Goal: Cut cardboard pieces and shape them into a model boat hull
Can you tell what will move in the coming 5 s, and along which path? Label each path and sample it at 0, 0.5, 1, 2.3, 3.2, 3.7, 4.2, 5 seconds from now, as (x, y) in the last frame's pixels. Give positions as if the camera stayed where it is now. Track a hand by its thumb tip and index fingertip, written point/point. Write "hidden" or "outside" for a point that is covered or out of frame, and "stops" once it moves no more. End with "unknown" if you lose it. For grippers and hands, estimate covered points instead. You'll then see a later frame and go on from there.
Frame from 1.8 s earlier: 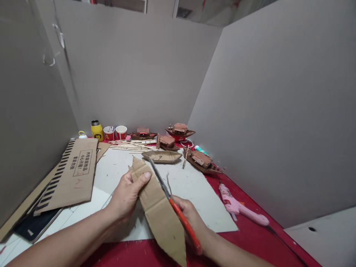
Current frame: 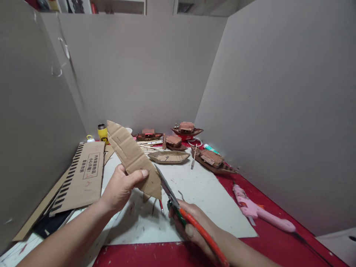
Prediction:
boat-shaped cardboard piece: (133, 158) (135, 159) (137, 161) (143, 172) (146, 177) (146, 178) (157, 193) (164, 174)
scissors with orange and green handles: (179, 209) (180, 211) (178, 210) (178, 209) (180, 210) (179, 209) (184, 211) (220, 176)
left hand: (149, 170)/(150, 162) (154, 174)/(154, 165) (152, 169)/(154, 164) (155, 173)/(157, 169) (159, 178)/(161, 173) (151, 171)/(154, 169) (159, 177)/(161, 179) (152, 173)/(158, 172)
right hand: (185, 229)/(176, 223) (177, 225)/(179, 224) (173, 219)/(184, 225) (171, 216)/(180, 223) (171, 219)/(180, 225) (171, 216)/(182, 222) (171, 217)/(182, 221) (198, 184)/(198, 183)

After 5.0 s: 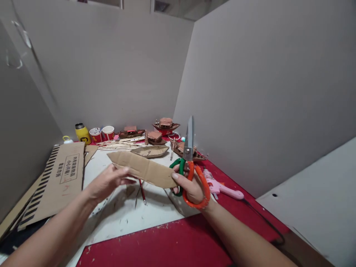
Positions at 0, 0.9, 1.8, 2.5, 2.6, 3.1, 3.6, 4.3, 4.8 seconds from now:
boat-shaped cardboard piece: (143, 168) (118, 161) (102, 154) (106, 156) (106, 156) (108, 156) (105, 155) (143, 203) (154, 157)
scissors with orange and green handles: (189, 163) (172, 180) (159, 199) (159, 198) (159, 199) (158, 198) (163, 188) (189, 159) (202, 157)
left hand: (131, 168)/(137, 167) (140, 171)/(143, 170) (125, 165)/(127, 159) (127, 165)/(129, 161) (128, 165)/(129, 161) (127, 165)/(129, 160) (125, 164)/(129, 160) (133, 223)/(138, 223) (141, 176)/(144, 172)
right hand: (171, 172)/(173, 172) (160, 189)/(161, 191) (156, 216)/(159, 211) (155, 210)/(161, 210) (155, 209)/(161, 211) (150, 208)/(162, 211) (157, 195)/(163, 202) (175, 167)/(174, 165) (180, 160)/(183, 161)

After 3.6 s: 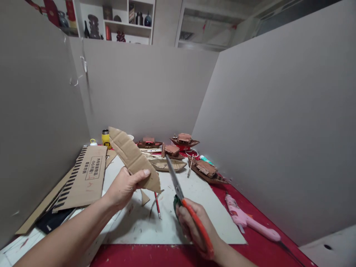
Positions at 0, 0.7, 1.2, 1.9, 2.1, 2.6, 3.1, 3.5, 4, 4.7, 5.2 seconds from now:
boat-shaped cardboard piece: (134, 159) (162, 211) (175, 168) (137, 158) (136, 158) (141, 160) (141, 162) (141, 162) (141, 163) (145, 170) (147, 178)
scissors with orange and green handles: (182, 202) (212, 177) (227, 177) (186, 199) (182, 207) (179, 209) (178, 210) stops
left hand: (151, 170)/(153, 166) (151, 229)/(156, 231) (161, 185)/(163, 182) (149, 167)/(148, 163) (148, 167)/(147, 163) (153, 172)/(152, 167) (154, 173)/(153, 168) (155, 173)/(153, 168) (155, 174)/(153, 169) (155, 174)/(156, 171) (156, 175)/(157, 172)
right hand: (176, 207)/(181, 217) (197, 182)/(195, 181) (203, 177)/(205, 178) (184, 209)/(180, 209) (181, 221)/(178, 217) (177, 221)/(179, 222) (177, 221)/(180, 225) (174, 218)/(181, 225) (172, 216)/(181, 224) (171, 218)/(182, 225) (170, 218)/(179, 223)

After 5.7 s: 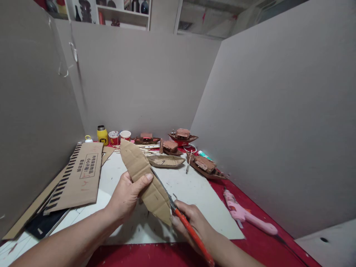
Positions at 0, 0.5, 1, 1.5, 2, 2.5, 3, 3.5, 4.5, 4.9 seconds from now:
boat-shaped cardboard piece: (146, 182) (150, 188) (155, 197) (154, 195) (159, 204) (160, 208) (163, 210) (164, 217) (159, 187) (159, 187)
scissors with orange and green handles: (176, 211) (178, 212) (180, 213) (180, 214) (183, 219) (182, 218) (184, 220) (177, 211) (191, 193) (193, 194)
left hand: (154, 175)/(155, 173) (153, 173)/(153, 170) (151, 174)/(151, 173) (153, 173)/(153, 171) (158, 180)/(157, 181) (150, 170)/(149, 170) (152, 172)/(154, 169) (158, 179)/(158, 179) (147, 165)/(148, 162) (149, 168)/(148, 166)
right hand: (168, 218)/(178, 223) (171, 218)/(180, 228) (168, 221)/(175, 222) (169, 222)/(174, 228) (169, 225)/(171, 225) (166, 223)/(174, 224) (168, 226)/(171, 227) (169, 221)/(171, 223) (176, 200)/(181, 204) (177, 200)/(180, 204)

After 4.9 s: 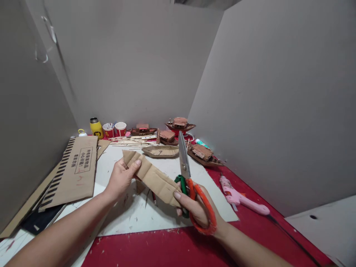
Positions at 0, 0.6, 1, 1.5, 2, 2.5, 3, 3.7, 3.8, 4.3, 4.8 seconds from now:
boat-shaped cardboard piece: (154, 179) (141, 196) (136, 219) (141, 205) (146, 185) (153, 168) (155, 163) (158, 162) (159, 162) (163, 163) (163, 160)
scissors with orange and green handles: (189, 183) (180, 178) (186, 178) (196, 179) stops
left hand: (143, 160)/(143, 158) (137, 160)/(140, 156) (154, 193)/(160, 191) (156, 181)/(157, 187) (153, 174)/(153, 182) (149, 172)/(146, 182) (149, 170)/(150, 179) (151, 172)/(152, 179) stops
right hand: (173, 191)/(176, 194) (182, 180)/(187, 182) (151, 188)/(151, 184) (158, 178)/(154, 181) (156, 170)/(150, 169) (152, 170)/(151, 173) (151, 172)/(153, 173) (154, 168)/(153, 167) (153, 171)/(151, 170) (154, 170)/(153, 170) (153, 169)/(151, 168)

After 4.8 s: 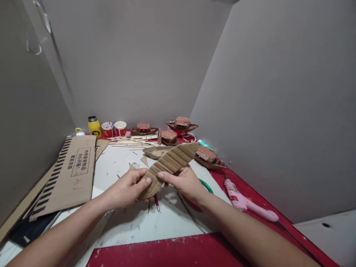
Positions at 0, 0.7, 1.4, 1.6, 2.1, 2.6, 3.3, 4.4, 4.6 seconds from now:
boat-shaped cardboard piece: (168, 165) (175, 163) (173, 181) (176, 162) (172, 158) (180, 158) (177, 159) (156, 198) (156, 203)
left hand: (156, 178)/(158, 187) (160, 178)/(157, 187) (157, 177)/(157, 185) (155, 175)/(157, 185) (151, 175)/(151, 191) (150, 180)/(150, 186) (158, 183)/(166, 178) (158, 176)/(161, 181) (158, 177)/(162, 185)
right hand: (157, 175)/(155, 172) (158, 178)/(154, 176) (156, 181)/(153, 181) (156, 178)/(153, 177) (155, 176)/(156, 179) (154, 176)/(157, 182) (154, 181)/(153, 184) (160, 172)/(159, 181) (158, 177)/(160, 188)

